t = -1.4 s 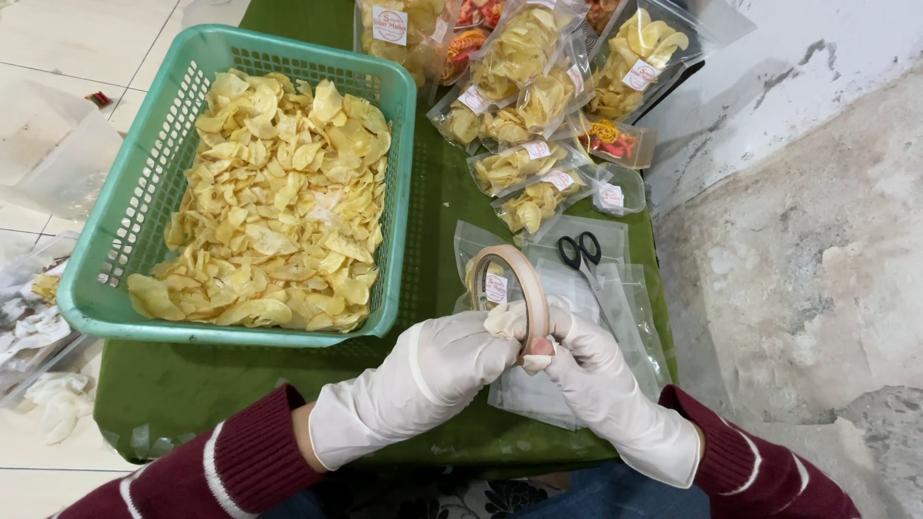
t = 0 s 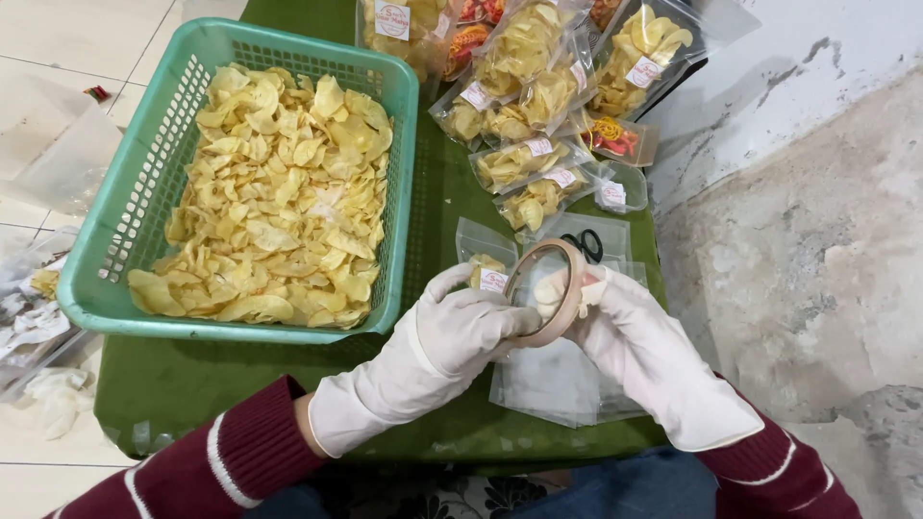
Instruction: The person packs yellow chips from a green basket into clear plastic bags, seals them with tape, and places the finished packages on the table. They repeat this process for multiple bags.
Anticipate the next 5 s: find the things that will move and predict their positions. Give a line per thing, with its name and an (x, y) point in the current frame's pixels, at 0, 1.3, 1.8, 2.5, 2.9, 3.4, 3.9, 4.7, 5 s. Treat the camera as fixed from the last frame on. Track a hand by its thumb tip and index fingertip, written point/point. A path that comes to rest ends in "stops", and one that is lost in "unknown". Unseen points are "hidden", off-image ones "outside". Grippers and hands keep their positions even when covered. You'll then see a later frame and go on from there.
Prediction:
roll of clear tape: (545, 293) (504, 288) (491, 301) (501, 294) (506, 292) (511, 296) (503, 273) (518, 312) (505, 339)
left hand: (512, 316)/(526, 320) (517, 327)/(508, 318) (502, 279)/(488, 293) (450, 242)/(522, 299) (443, 233)/(527, 306) (489, 271)/(539, 334) (466, 270)/(470, 284) (529, 342)/(535, 272) (482, 312)/(490, 319)
right hand: (568, 299)/(551, 282) (520, 360)/(496, 280) (504, 332)/(500, 317) (528, 328)/(533, 332) (531, 321)/(554, 332) (527, 331)/(533, 341) (540, 338)/(520, 294) (559, 315)/(549, 321) (556, 333)/(527, 322)

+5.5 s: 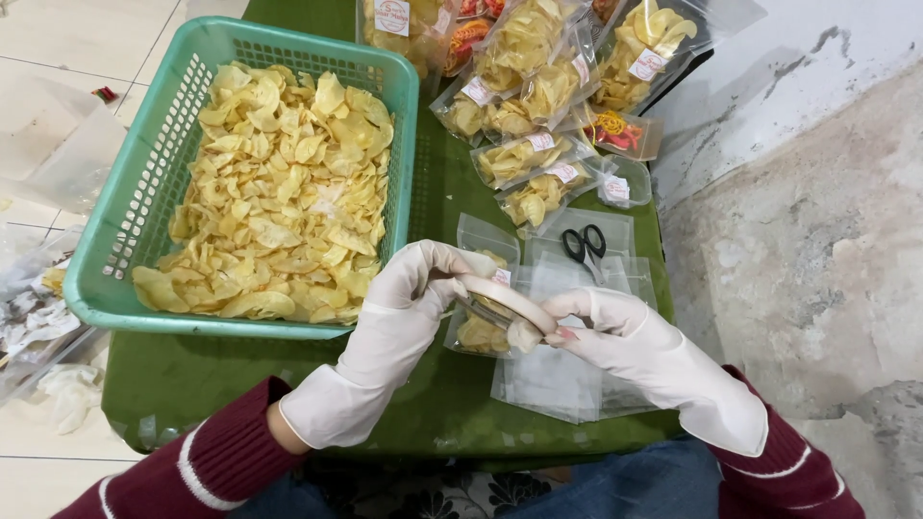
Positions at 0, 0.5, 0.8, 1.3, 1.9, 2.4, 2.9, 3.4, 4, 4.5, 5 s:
roll of clear tape: (505, 307) (511, 311) (528, 320) (534, 315) (518, 293) (528, 306) (515, 303) (522, 315) (525, 305) (491, 289) (494, 286)
left hand: (456, 279)/(464, 274) (487, 290)/(482, 284) (500, 307)/(494, 303) (526, 340)/(506, 261) (466, 304)/(490, 299) (478, 312)/(490, 317) (501, 316)/(477, 335) (505, 338)/(500, 333) (508, 335)/(501, 324) (515, 341)/(486, 341) (518, 335)/(484, 338)
right hand: (554, 334)/(531, 329) (548, 333)/(552, 340) (545, 341)/(560, 342) (536, 338)/(565, 341) (574, 320)/(549, 282) (575, 331)/(561, 318) (537, 336)/(522, 320) (546, 332)/(527, 314) (546, 316)/(543, 271) (510, 325)/(492, 314) (509, 327)/(503, 319)

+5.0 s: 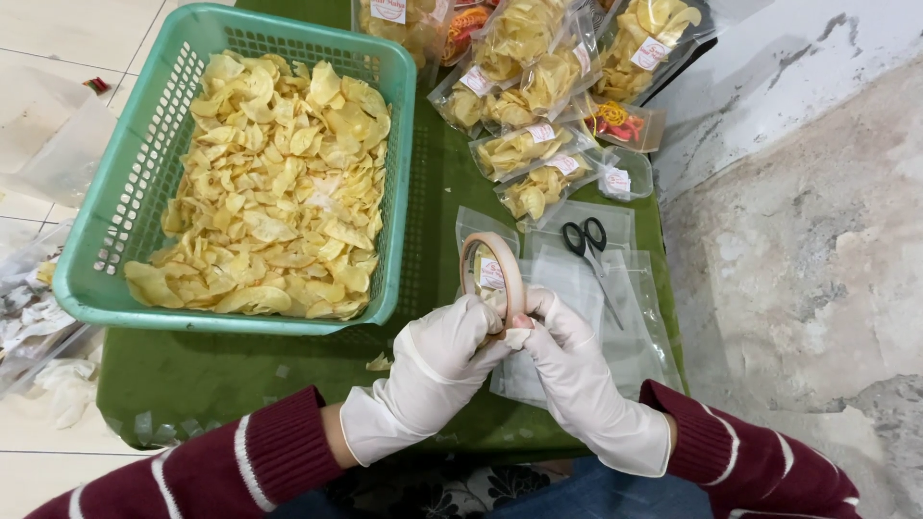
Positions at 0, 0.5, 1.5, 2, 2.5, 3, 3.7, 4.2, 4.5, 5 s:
roll of clear tape: (493, 283) (499, 287) (500, 284) (500, 288) (529, 272) (531, 301) (531, 305) (529, 308) stops
left hand: (518, 332)/(484, 335) (516, 336)/(494, 338) (520, 331)/(492, 338) (530, 330)/(496, 338) (513, 315)/(500, 321) (496, 288)/(490, 311) (504, 312)/(496, 328) (492, 312)/(508, 323) (494, 306)/(505, 313) (496, 315)/(496, 315)
right hand: (509, 324)/(503, 315) (507, 325)/(496, 304) (513, 318)/(507, 315) (520, 324)/(515, 319) (532, 313)/(532, 280) (564, 313)/(544, 261) (548, 333)/(538, 322) (529, 326)/(527, 311) (544, 324)/(531, 308) (541, 330)/(532, 313)

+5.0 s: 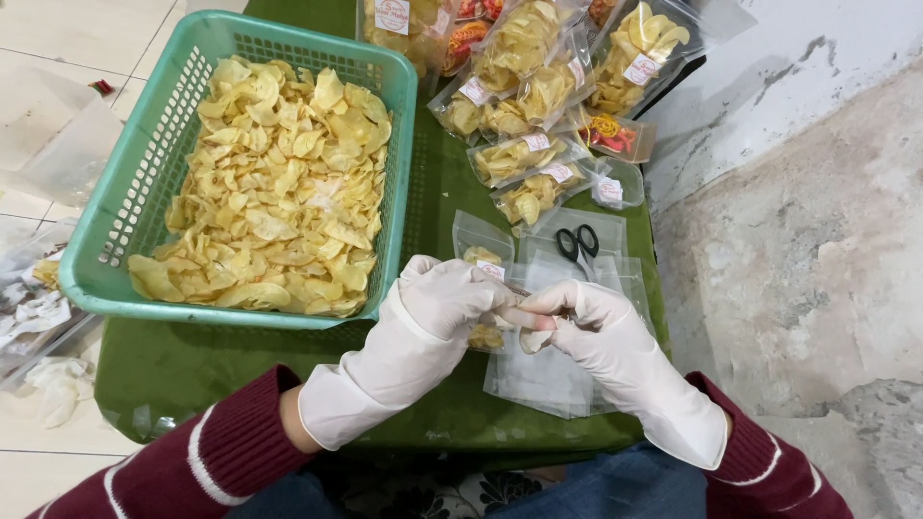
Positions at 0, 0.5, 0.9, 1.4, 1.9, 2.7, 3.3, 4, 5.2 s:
roll of clear tape: (516, 307) (510, 304) (510, 305) (516, 305) (508, 308) (511, 280) (479, 275) (477, 284) (485, 299)
left hand: (491, 312)/(491, 310) (495, 314)/(491, 315) (518, 317)/(494, 331) (461, 309)/(500, 309) (482, 312)/(497, 313) (520, 315)/(499, 312) (508, 303)/(489, 317) (489, 307)/(488, 331) (512, 311)/(528, 285)
right hand: (534, 326)/(525, 311) (513, 326)/(527, 325) (522, 327)/(543, 331) (540, 327)/(523, 303) (524, 325)/(528, 322) (541, 332)/(591, 203) (546, 294)/(546, 298) (554, 293)/(550, 312) (542, 293)/(535, 300)

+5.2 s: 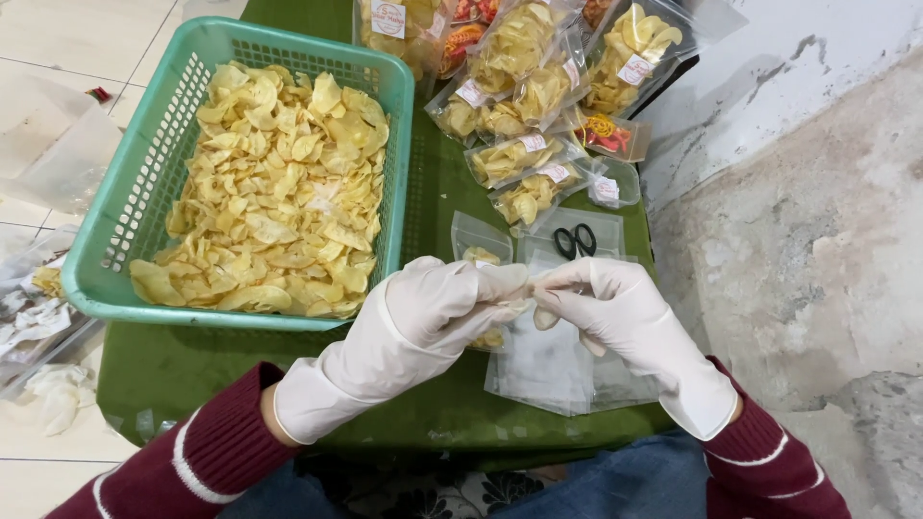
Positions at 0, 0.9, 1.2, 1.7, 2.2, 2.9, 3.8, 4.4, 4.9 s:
roll of clear tape: (483, 297) (491, 316) (490, 314) (484, 298) (493, 286) (459, 280) (463, 271) (479, 243) (489, 249)
left hand: (510, 308)/(525, 282) (529, 334)/(534, 305) (512, 341)/(517, 324) (511, 329)/(505, 281) (481, 283)/(501, 253) (464, 275)/(494, 253) (494, 283)/(503, 238) (496, 291)/(470, 228) (532, 321)/(503, 220)
right hand: (540, 290)/(532, 297) (532, 320)/(523, 315) (521, 309)/(522, 312) (555, 301)/(553, 306) (570, 286)/(576, 292) (549, 284)/(549, 285) (607, 246)/(599, 252) (469, 328)/(490, 301) (501, 306)/(499, 274)

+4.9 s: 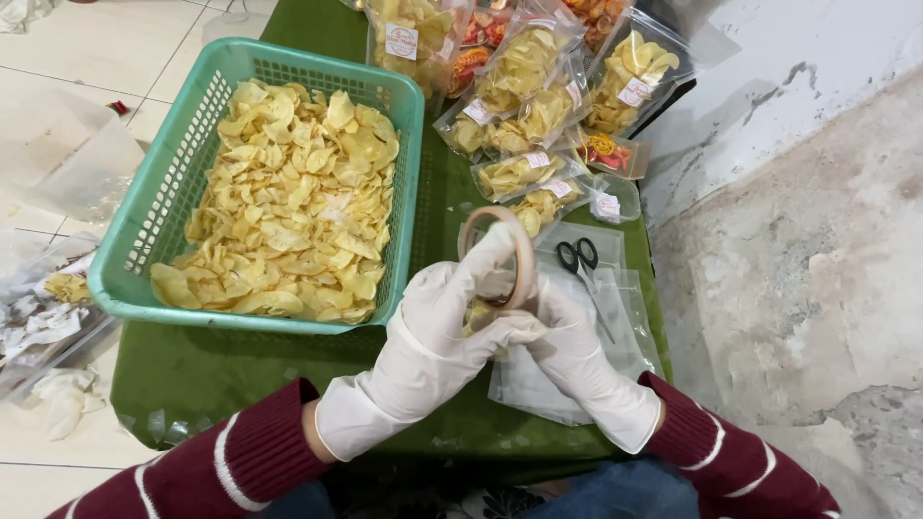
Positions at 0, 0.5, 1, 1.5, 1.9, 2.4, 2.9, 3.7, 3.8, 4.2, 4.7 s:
roll of clear tape: (496, 259) (579, 239) (551, 259) (546, 260) (551, 263) (562, 288) (564, 286) (560, 295) (560, 292) (557, 280) (553, 285)
left hand: (538, 327)/(512, 230) (417, 190)/(463, 236) (473, 233)/(473, 272) (461, 243)/(458, 259) (469, 257)/(465, 274) (476, 273)/(462, 279) (461, 260)/(450, 265) (465, 267)/(452, 274) (465, 262)/(453, 270) (465, 250)/(451, 260) (467, 268)/(454, 272)
right hand: (506, 316)/(505, 285) (641, 270)/(599, 262) (614, 276)/(569, 302) (612, 281)/(570, 291) (603, 277)/(582, 275) (575, 268)/(568, 256) (568, 270)/(566, 254) (558, 277)/(554, 265) (559, 272)/(556, 260) (556, 258)/(549, 249) (546, 269)/(541, 253)

